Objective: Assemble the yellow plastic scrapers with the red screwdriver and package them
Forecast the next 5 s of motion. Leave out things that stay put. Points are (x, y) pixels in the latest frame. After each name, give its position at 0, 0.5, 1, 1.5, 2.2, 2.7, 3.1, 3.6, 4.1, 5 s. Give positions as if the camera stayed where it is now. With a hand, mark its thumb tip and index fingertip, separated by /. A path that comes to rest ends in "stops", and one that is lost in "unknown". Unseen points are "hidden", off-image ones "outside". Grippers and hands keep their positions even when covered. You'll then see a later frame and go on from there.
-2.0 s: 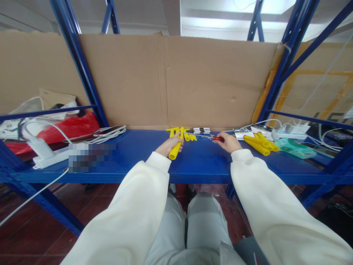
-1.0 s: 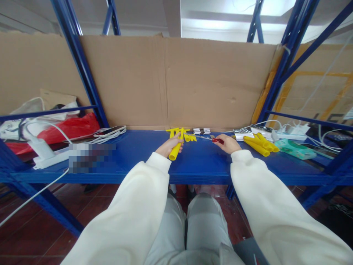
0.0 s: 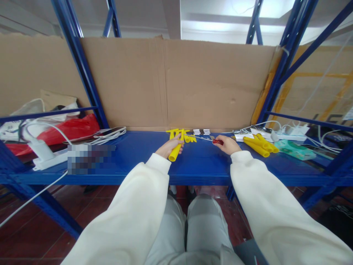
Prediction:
left hand: (182, 141)/(180, 133) (182, 141)/(180, 133) (183, 141)/(180, 133) (183, 141)/(181, 133) (182, 139)/(180, 131) (189, 143)/(183, 130) (190, 143)/(181, 132) (187, 138)/(180, 133) (190, 142)/(182, 134) (184, 139)/(184, 134)

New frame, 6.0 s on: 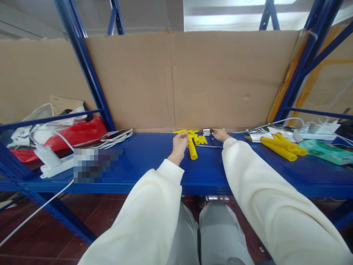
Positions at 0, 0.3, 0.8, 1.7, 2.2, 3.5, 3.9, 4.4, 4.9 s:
yellow plastic scraper: (191, 146) (191, 147) (190, 146) (174, 132) (182, 133) (192, 139) (194, 140) (199, 145) (201, 146)
black and white packaging sleeve: (211, 126) (211, 121) (203, 132) (202, 136) (197, 138) stops
left hand: (187, 139)/(189, 133) (187, 136)/(188, 133) (190, 139)/(190, 136) (180, 134)/(177, 130) (188, 134)/(184, 133) (190, 134)/(186, 131) (190, 134)/(188, 132) stops

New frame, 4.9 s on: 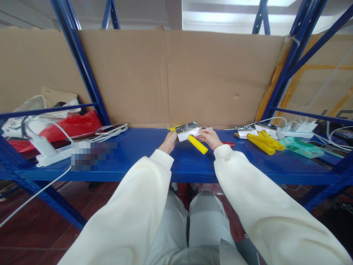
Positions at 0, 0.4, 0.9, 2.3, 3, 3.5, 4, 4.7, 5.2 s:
yellow plastic scraper: (192, 141) (194, 143) (199, 144) (197, 147) (198, 147) (199, 147) (201, 144) (259, 121) (262, 130)
black and white packaging sleeve: (188, 131) (188, 132) (189, 129) (185, 135) (187, 135) (188, 134) (192, 128) (253, 103) (256, 117)
left hand: (183, 127)/(183, 128) (178, 126)/(181, 129) (177, 124)/(183, 130) (179, 134)/(176, 128) (180, 133)/(179, 130) (182, 132)/(181, 127) (182, 130)/(179, 127) (181, 133)/(180, 128) (182, 133)/(181, 129)
right hand: (195, 131)/(198, 132) (196, 131)/(198, 131) (199, 131)/(199, 130) (189, 142)/(194, 137) (189, 142)/(186, 140) (189, 144)/(185, 139) (190, 139)/(188, 134) (250, 116)/(246, 112) unknown

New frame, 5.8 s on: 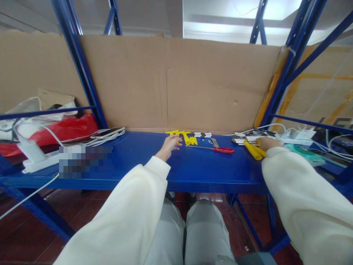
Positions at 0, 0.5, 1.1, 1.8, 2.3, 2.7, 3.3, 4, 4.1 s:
yellow plastic scraper: (172, 135) (172, 135) (172, 135) (168, 138) (168, 141) (169, 134) (173, 126) (170, 138) (170, 137)
left hand: (181, 139)/(181, 135) (176, 141)/(177, 136) (175, 150)/(175, 142) (172, 148)/(172, 141) (172, 142)/(166, 138) (167, 135)/(166, 134) (180, 138)/(176, 132) (175, 133)/(172, 131) (174, 132)/(172, 131)
right hand: (257, 144)/(255, 143) (248, 135)/(246, 132) (225, 139)/(221, 137) (223, 140)/(219, 138) (223, 140)/(219, 139) (223, 141)/(219, 139) (224, 141)/(219, 139) (219, 143)/(215, 143) (217, 144)/(214, 145)

